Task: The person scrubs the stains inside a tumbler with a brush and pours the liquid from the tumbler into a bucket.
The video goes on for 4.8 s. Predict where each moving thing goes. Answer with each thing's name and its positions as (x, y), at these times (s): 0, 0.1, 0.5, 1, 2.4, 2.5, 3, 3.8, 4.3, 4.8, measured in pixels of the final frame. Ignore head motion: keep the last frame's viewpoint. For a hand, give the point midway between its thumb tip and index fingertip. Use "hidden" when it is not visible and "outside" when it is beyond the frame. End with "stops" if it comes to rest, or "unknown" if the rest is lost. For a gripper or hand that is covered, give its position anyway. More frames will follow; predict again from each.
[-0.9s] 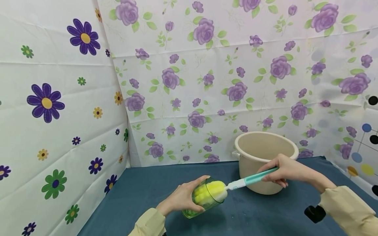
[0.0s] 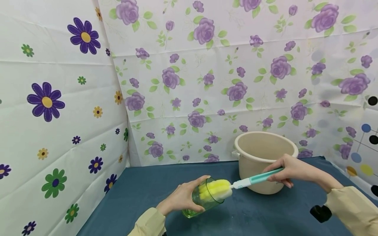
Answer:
right hand: (262, 175) (262, 175) (263, 175) (263, 171) (266, 175) (265, 175) (261, 173) (259, 177) (262, 174) (271, 174)

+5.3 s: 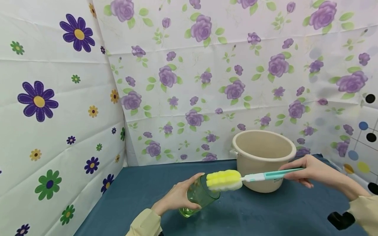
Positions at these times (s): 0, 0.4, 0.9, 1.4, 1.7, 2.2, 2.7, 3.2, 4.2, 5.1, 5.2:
yellow sponge brush with teal handle: (256, 177) (272, 179) (283, 187) (286, 192) (286, 196) (287, 200) (287, 205) stops
right hand: (279, 170) (293, 172) (304, 180) (305, 185) (305, 189) (306, 193) (306, 203) (306, 208) (300, 192) (292, 145) (290, 144)

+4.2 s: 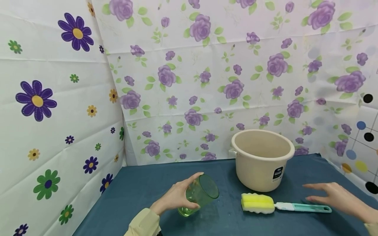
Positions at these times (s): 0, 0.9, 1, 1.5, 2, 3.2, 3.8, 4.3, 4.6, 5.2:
green glass tumbler: (198, 196) (198, 195) (198, 195) (198, 195) (198, 191) (222, 138) (234, 127) (229, 128) (224, 132) (210, 167)
left hand: (199, 187) (199, 187) (199, 187) (199, 186) (198, 181) (222, 135) (243, 130) (238, 129) (221, 131) (206, 156)
right hand: (299, 191) (291, 145) (289, 144) (283, 142) stops

